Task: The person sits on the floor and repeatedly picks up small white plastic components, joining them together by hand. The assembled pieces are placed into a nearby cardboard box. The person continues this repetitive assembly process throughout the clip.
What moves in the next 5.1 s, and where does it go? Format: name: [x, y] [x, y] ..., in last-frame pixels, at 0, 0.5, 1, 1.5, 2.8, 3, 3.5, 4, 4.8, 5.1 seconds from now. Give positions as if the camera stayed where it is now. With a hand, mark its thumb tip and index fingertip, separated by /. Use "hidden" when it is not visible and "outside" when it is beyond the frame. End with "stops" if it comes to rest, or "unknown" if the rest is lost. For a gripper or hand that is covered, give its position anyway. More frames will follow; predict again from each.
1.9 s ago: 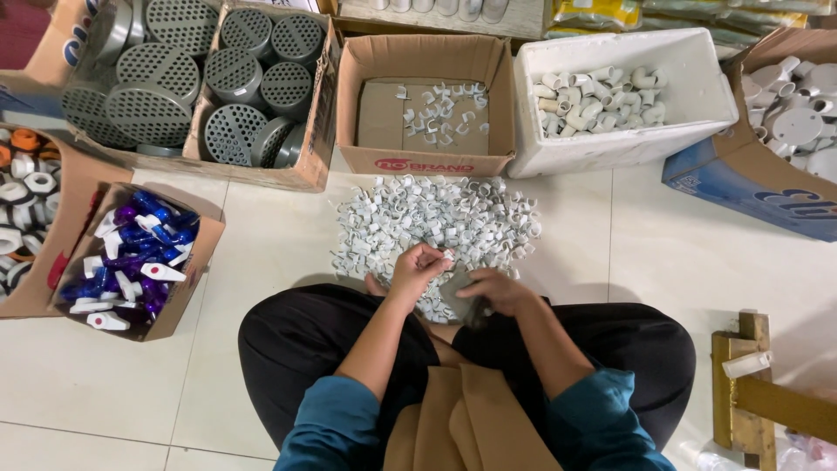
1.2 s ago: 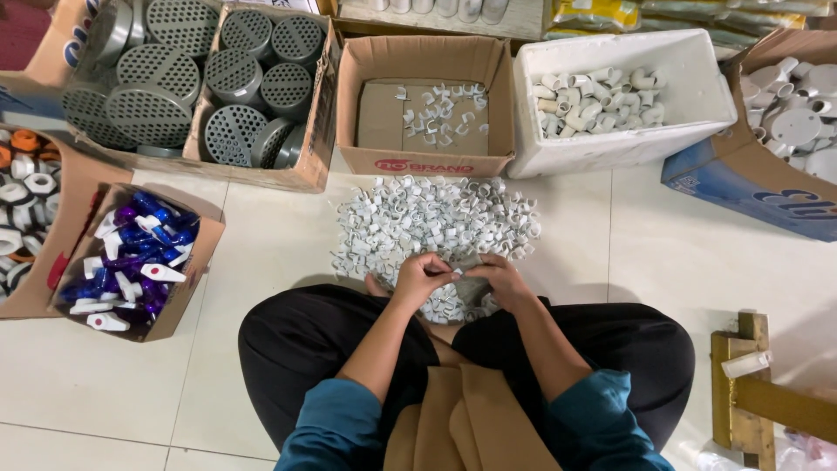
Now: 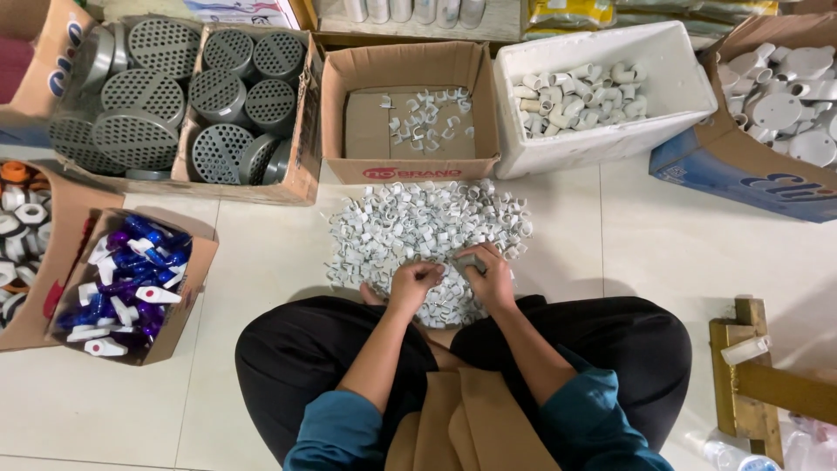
grey cloth: [469, 263] [465, 267] [464, 263] [458, 269] [463, 273] [466, 262] [462, 271] [459, 281] [462, 269] [450, 200]
small white plastic clip: [442, 268] [447, 273] [444, 268] [436, 261] [437, 257] [433, 255] [425, 244] [434, 253] [445, 257] hidden
left hand: [443, 269]/[443, 268] [445, 274]/[446, 269] [442, 275]/[444, 266] [443, 262]/[439, 264] [435, 259]/[435, 247] [439, 260]/[430, 245] [432, 256]/[421, 238] [438, 256]/[429, 247] [443, 259]/[446, 251] [435, 265]/[425, 245]
right hand: [471, 267]/[455, 254] [467, 265]/[452, 263] [469, 266]/[450, 257] [464, 268]/[454, 253] [466, 268]/[461, 255] [470, 259]/[466, 245] [468, 263]/[468, 253] [465, 267]/[464, 257] [468, 253]/[466, 253] [459, 179]/[461, 171]

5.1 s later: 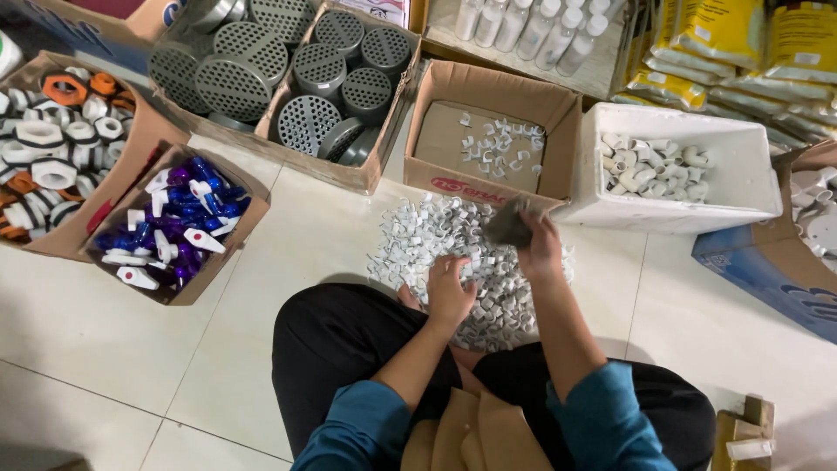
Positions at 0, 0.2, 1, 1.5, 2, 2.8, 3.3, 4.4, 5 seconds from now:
grey cloth: [507, 225] [521, 189] [490, 310] [488, 302] [497, 302] [501, 307] [497, 301] [502, 305] [508, 292]
small white plastic clip: hidden hidden [452, 270] [475, 278] [484, 289] [487, 297] [483, 290] stops
left hand: [473, 283]/[467, 260] [465, 309]/[463, 275] [460, 273]/[457, 273] [474, 277]/[474, 267] [488, 297]/[482, 281] [489, 302]/[481, 287] [488, 298]/[480, 284] [495, 302]/[489, 284] [479, 287]/[482, 281]
right hand: [523, 207]/[525, 200] [532, 175]/[532, 167] [487, 294]/[504, 285] [481, 297]/[486, 283] [492, 295]/[504, 287] [496, 306]/[497, 288] [481, 303]/[487, 285] [493, 303]/[506, 290] [500, 293]/[505, 280]

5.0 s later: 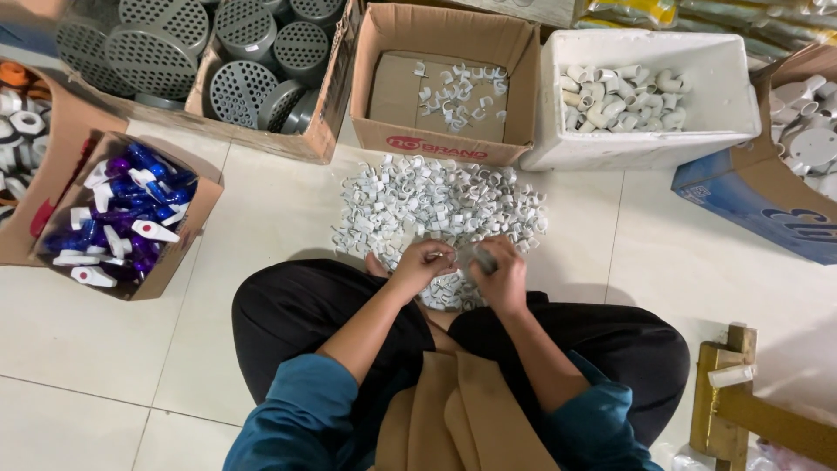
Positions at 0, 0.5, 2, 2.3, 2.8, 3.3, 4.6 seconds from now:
grey cloth: [480, 259] [497, 253] [477, 290] [464, 289] [498, 186] [484, 298] [486, 279]
left hand: [450, 257]/[453, 250] [455, 256]/[458, 253] [448, 247]/[446, 246] [453, 259]/[456, 255] [433, 282]/[428, 268] [430, 273]/[429, 267] [474, 281]/[470, 261]
right hand: [472, 261]/[476, 247] [493, 256]/[493, 238] [467, 261]/[467, 268] [469, 252]/[478, 253] [500, 146]/[479, 163] [483, 284]/[488, 265] [486, 275]/[476, 270]

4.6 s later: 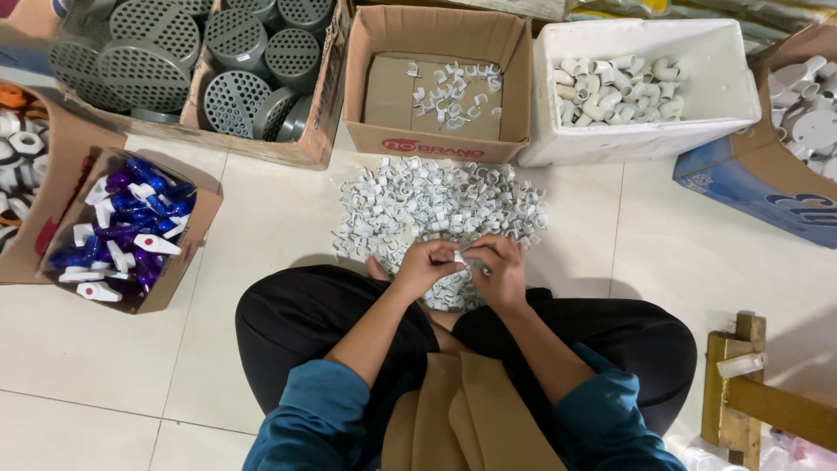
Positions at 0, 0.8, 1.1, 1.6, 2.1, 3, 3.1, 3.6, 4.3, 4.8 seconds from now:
grey cloth: [476, 266] [482, 262] [467, 274] [489, 251] [479, 259] [478, 265] [477, 260] [466, 283] [482, 181] [468, 287]
small white plastic clip: [459, 258] [458, 252] [450, 241] [455, 242] [455, 251] [453, 245] [453, 242] [460, 251] hidden hidden
left hand: [465, 267]/[460, 248] [459, 259]/[460, 241] [453, 248]/[449, 241] [453, 248]/[451, 235] [459, 259]/[455, 238] [460, 254]/[454, 235] [460, 252]/[453, 234] [452, 263]/[462, 249] [425, 280]/[426, 258] [427, 267]/[426, 254]
right hand: [476, 261]/[465, 256] [486, 261]/[468, 254] [461, 271]/[449, 272] [487, 249]/[490, 234] [469, 259]/[468, 246] [470, 262]/[481, 251] [471, 255]/[484, 248] [473, 256]/[468, 245] [478, 147]/[474, 156] [467, 280]/[468, 268]

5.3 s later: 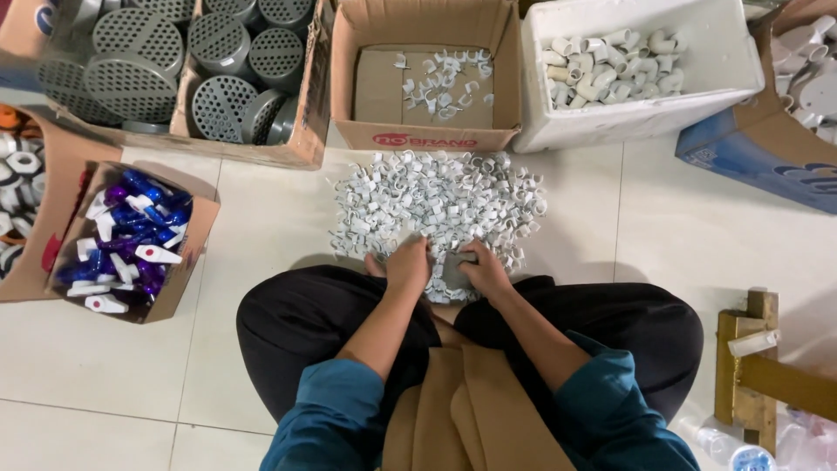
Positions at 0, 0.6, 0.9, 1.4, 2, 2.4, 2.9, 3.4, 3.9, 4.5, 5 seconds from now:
grey cloth: [458, 270] [467, 259] [467, 259] [476, 248] [475, 248] [471, 258] [476, 251] [472, 253] [478, 249] stops
small white plastic clip: [428, 242] [446, 241] [450, 238] [453, 245] [453, 248] [450, 256] [454, 250] [453, 254] [453, 250] [453, 248] [451, 241]
left hand: [427, 258]/[431, 245] [444, 246]/[450, 236] [447, 248]/[455, 228] [459, 255]/[458, 234] [459, 257]/[459, 232] [460, 264]/[463, 241] [466, 260]/[463, 242] [463, 262]/[460, 245] [466, 257]/[460, 238] [464, 256]/[459, 240] [458, 248]/[450, 246]
right hand: [459, 264]/[459, 249] [464, 260]/[456, 250] [466, 256]/[461, 251] [470, 252]/[480, 238] [470, 255]/[472, 239] [466, 260]/[460, 251] [481, 257]/[469, 246] [479, 256]/[469, 247] [483, 255]/[474, 245] [482, 254]/[486, 239] [481, 248]/[472, 235]

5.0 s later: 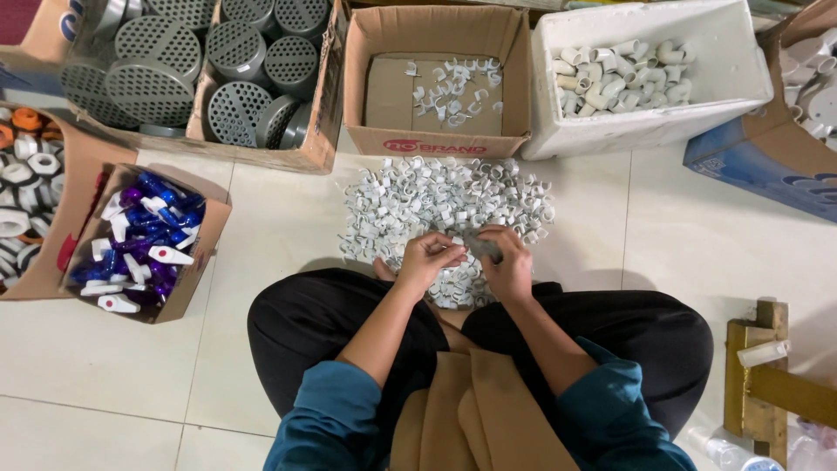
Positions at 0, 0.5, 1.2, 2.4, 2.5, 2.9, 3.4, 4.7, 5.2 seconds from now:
grey cloth: [485, 249] [490, 244] [462, 249] [479, 240] [480, 213] [464, 178] [493, 290] [495, 273] [495, 273]
small white plastic clip: [456, 242] [456, 237] [449, 242] [484, 209] [490, 171] hidden hidden hidden hidden
left hand: [463, 250]/[456, 247] [463, 247]/[454, 235] [451, 239]/[452, 241] [455, 232]/[455, 232] [455, 244]/[448, 237] [441, 247]/[439, 239] [443, 268]/[443, 256] [459, 278]/[461, 274] [461, 253]/[464, 250]
right hand: [487, 250]/[478, 236] [494, 243]/[479, 229] [473, 258]/[454, 257] [484, 212]/[480, 217] [484, 177]/[483, 182] [461, 141]/[458, 139] [474, 279]/[487, 264] [497, 259]/[502, 253] [494, 257]/[496, 243]

